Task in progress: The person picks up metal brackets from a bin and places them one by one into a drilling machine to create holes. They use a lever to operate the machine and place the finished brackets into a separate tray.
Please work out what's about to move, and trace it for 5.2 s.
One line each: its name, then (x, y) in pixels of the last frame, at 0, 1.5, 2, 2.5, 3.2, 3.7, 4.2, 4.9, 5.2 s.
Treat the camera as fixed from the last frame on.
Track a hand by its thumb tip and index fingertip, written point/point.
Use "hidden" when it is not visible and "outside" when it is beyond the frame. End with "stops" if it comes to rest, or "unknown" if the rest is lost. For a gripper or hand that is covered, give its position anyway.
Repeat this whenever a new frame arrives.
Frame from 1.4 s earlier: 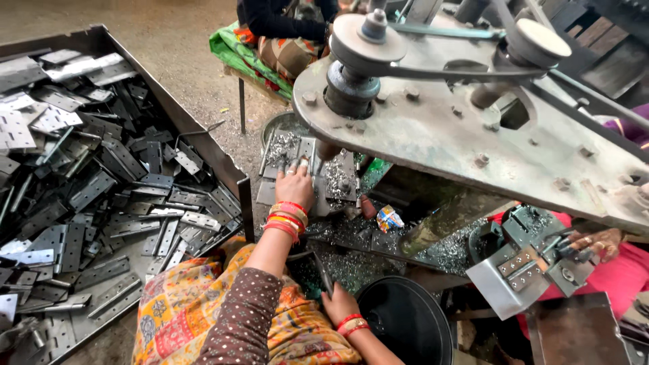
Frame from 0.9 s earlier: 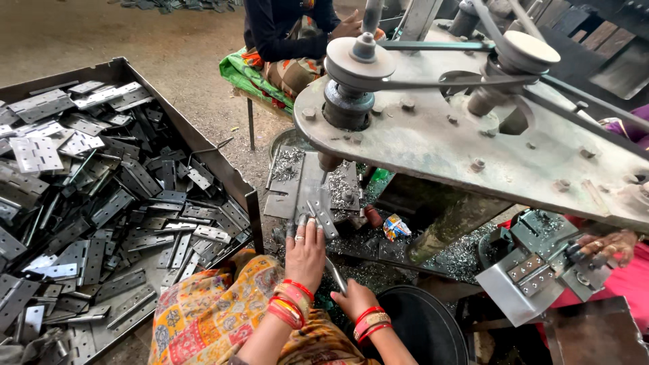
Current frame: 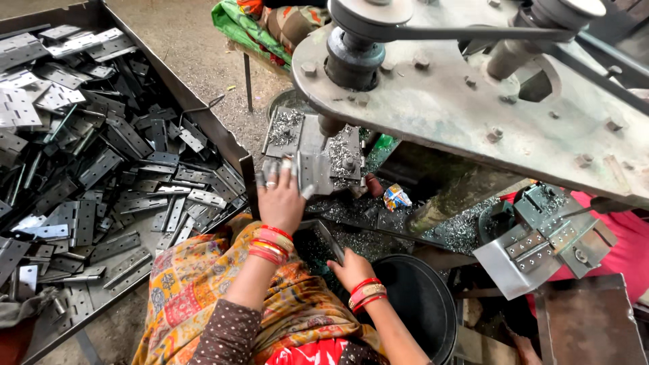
steel hinge bracket with holes: (307, 171) (317, 154) (314, 149) (314, 145) (320, 138) stops
left hand: (312, 186)/(290, 169) (313, 170)/(311, 163) (310, 168)/(308, 164) (311, 172)/(309, 165) (314, 181)/(314, 172) (252, 237)/(247, 223) (220, 233)/(222, 230) (221, 232)/(227, 229) (226, 233)/(226, 229)
right hand: (329, 263)/(345, 261) (330, 271)/(343, 270) (334, 269)/(350, 268) (328, 271)/(340, 268) (331, 270)/(344, 269) (343, 265)/(357, 261) (346, 267)/(359, 258) stops

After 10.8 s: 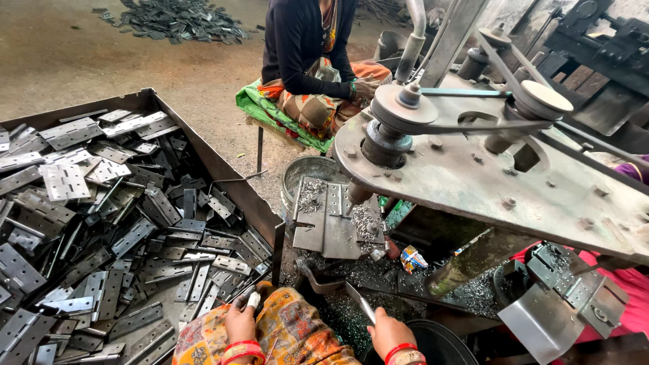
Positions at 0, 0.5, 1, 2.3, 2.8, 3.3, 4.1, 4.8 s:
bent metal drill lever: (354, 293) (350, 282) (346, 278) (350, 282) (353, 291) stops
steel hinge bracket with holes: hidden hidden hidden hidden (7, 313) (206, 291) (337, 238) (337, 224)
left hand: (254, 296)/(252, 288) (256, 290)/(255, 278) (266, 293)/(260, 285) (68, 324)/(29, 320) (18, 328)/(14, 321) (197, 281)/(184, 271) (336, 262)/(332, 247) (335, 244)/(332, 232)
right hand: (370, 328)/(381, 321) (363, 313)/(376, 305) (358, 309)/(376, 301) (366, 316)/(378, 308) (368, 322)/(379, 317) (361, 320)/(374, 317) stops

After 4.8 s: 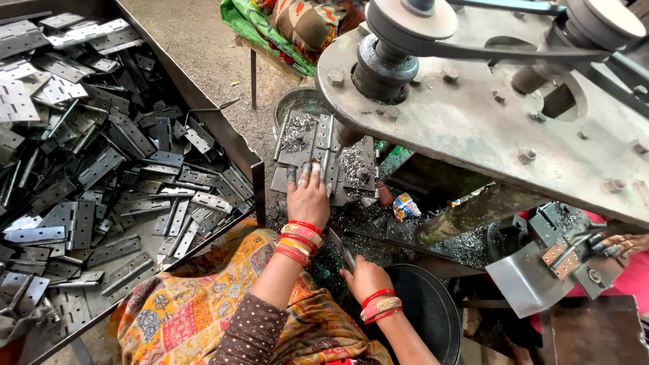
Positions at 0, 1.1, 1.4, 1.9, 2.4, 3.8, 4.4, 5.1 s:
bent metal drill lever: (338, 243) (332, 256) (337, 248) (336, 251) (333, 256) (338, 250) (335, 256) (337, 257)
steel hinge bracket with holes: (324, 168) (324, 157) (326, 152) (327, 146) (328, 141) (325, 181) (325, 168) (326, 166)
left hand: (321, 191)/(318, 177) (320, 177)/(317, 169) (322, 175)/(320, 172) (320, 174)/(319, 165) (322, 168)/(321, 166) (323, 203)/(316, 183) (324, 189)/(320, 181) (321, 191)/(317, 180)
right hand: (342, 272)/(359, 269) (332, 279)/(343, 277) (341, 279)/(356, 279) (337, 278)/(347, 275) (333, 278)/(344, 277) (337, 277)/(354, 275) (335, 279)/(346, 278) (335, 280)/(345, 277)

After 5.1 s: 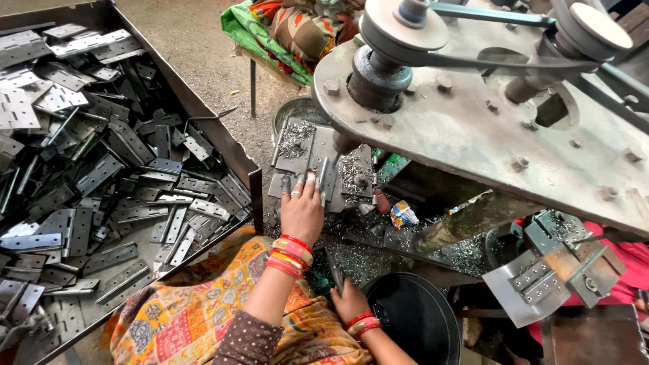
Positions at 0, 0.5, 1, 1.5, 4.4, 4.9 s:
bent metal drill lever: (334, 266) (332, 264) (330, 266) (333, 260) (319, 237) (321, 240)
steel hinge bracket with holes: (322, 174) (323, 168) (326, 159) (326, 150) (320, 150) (320, 150)
left hand: (318, 199)/(314, 188) (319, 197)/(315, 187) (320, 187)/(317, 178) (321, 182)/(319, 179) unknown
right hand: (332, 289)/(342, 286) (330, 286)/(342, 286) (330, 287)/(341, 286) (334, 288)/(347, 287) (323, 268)/(335, 264) (325, 272)/(337, 267)

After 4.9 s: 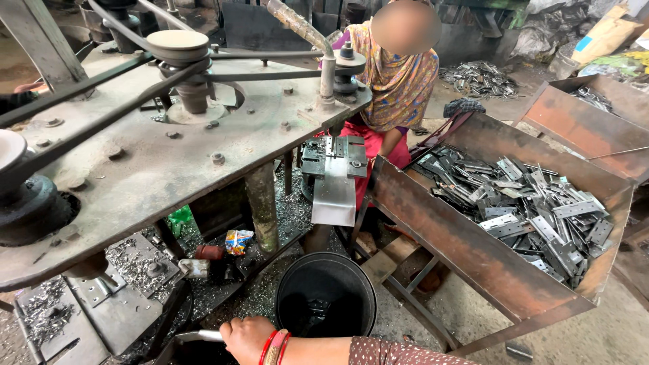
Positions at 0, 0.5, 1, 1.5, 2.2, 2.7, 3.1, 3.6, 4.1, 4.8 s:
bent metal drill lever: (198, 335) (195, 337) (226, 308) (228, 305) (230, 313) (229, 317) (225, 319) (223, 322) (229, 320) (243, 327)
steel hinge bracket with holes: (100, 284) (100, 284) (100, 284) (100, 284) (100, 284) (100, 284) (100, 284) (100, 284) (100, 284) (105, 264)
steel hinge bracket with holes: hidden hidden hidden hidden hidden outside outside (147, 306) (148, 318) (138, 292)
right hand: (229, 351)/(234, 335) (228, 346)/(233, 336) (254, 325)/(264, 308) (258, 317)/(274, 296) (258, 326)/(274, 309) (256, 331)/(271, 315) (250, 335)/(265, 318) (246, 339)/(262, 321) (248, 336)/(265, 319) (260, 341)/(271, 329)

